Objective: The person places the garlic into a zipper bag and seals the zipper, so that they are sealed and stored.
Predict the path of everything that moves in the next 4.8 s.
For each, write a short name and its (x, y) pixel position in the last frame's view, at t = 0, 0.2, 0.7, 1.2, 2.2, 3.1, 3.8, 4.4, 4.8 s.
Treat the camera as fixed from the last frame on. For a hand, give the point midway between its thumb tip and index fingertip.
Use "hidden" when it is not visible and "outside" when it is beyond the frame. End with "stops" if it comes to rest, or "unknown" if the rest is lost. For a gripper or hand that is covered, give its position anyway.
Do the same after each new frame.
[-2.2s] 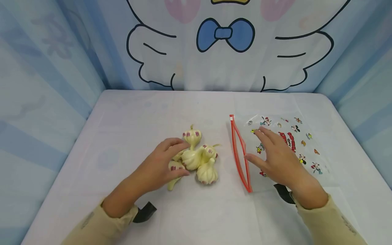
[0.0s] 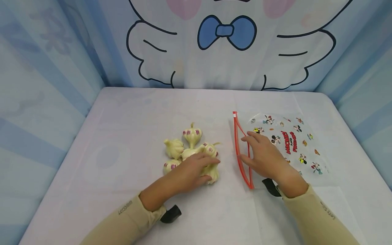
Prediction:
garlic bulb: (211, 173) (211, 173) (211, 173) (211, 173) (210, 173) (206, 175) (207, 171) (218, 158) (227, 155)
left hand: (217, 170) (216, 170) (216, 169) (215, 169) (214, 170) (206, 176) (204, 169) (213, 156) (220, 153)
right hand: (241, 148) (243, 145) (244, 143) (249, 145) (252, 141) stops

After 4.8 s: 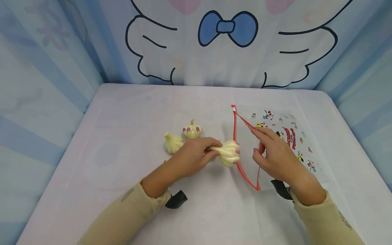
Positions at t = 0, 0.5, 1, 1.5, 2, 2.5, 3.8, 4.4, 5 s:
clear cartoon-printed bag with red zipper: (276, 144) (271, 144) (264, 143) (264, 142) (259, 142) stops
garlic bulb: (229, 153) (239, 147) (234, 145) (231, 146) (236, 149) (244, 158) hidden hidden hidden
left hand: (221, 151) (232, 145) (228, 144) (226, 145) (229, 143) (237, 149) (236, 150) (222, 148) (199, 151)
right hand: (253, 139) (251, 141) (256, 139) (264, 136) (255, 136) (253, 136) (255, 135) stops

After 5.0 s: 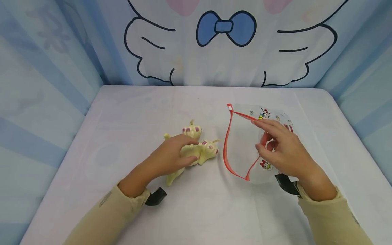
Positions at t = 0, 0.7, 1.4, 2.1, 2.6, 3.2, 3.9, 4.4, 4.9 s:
garlic bulb: (174, 175) (174, 175) (174, 167) (174, 169) (174, 170) (182, 168) (205, 150) (219, 143) (232, 147)
left hand: (199, 151) (181, 158) (178, 164) (177, 167) (178, 168) (184, 167) (207, 149) (219, 144) (234, 146)

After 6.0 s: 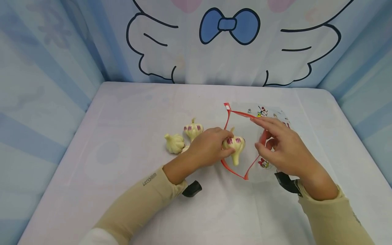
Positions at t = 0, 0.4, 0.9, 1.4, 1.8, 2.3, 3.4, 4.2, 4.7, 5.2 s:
garlic bulb: (235, 144) (259, 157) stops
garlic bulb: (186, 149) (186, 149) (186, 149) (186, 149) (186, 149) (186, 149) (186, 149) (195, 157) (199, 154) (207, 149)
left hand: (234, 144) (233, 145) (232, 146) (231, 147) (226, 147) (214, 147) (201, 152) stops

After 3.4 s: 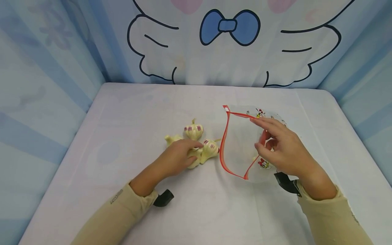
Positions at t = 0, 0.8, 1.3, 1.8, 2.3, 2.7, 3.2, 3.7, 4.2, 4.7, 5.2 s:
garlic bulb: (194, 159) (195, 159) (199, 157) (206, 152) (211, 148) (217, 146) (227, 142) (237, 137) (240, 134) (240, 132) (242, 138)
left hand: (201, 152) (200, 154) (201, 153) (200, 152) (201, 150) (204, 148) (214, 143) (226, 137) (230, 134) (231, 133) (234, 134)

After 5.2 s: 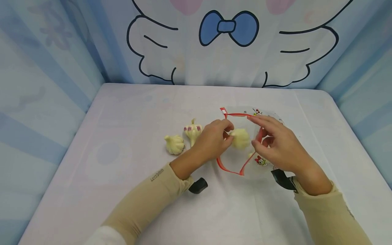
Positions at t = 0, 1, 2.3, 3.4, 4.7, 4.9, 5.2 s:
garlic bulb: (240, 138) (246, 154) stops
garlic bulb: hidden hidden (211, 152) (210, 147) (236, 152) stops
left hand: (233, 134) (225, 138) (210, 149) (208, 145) (230, 154) (228, 158) (230, 161)

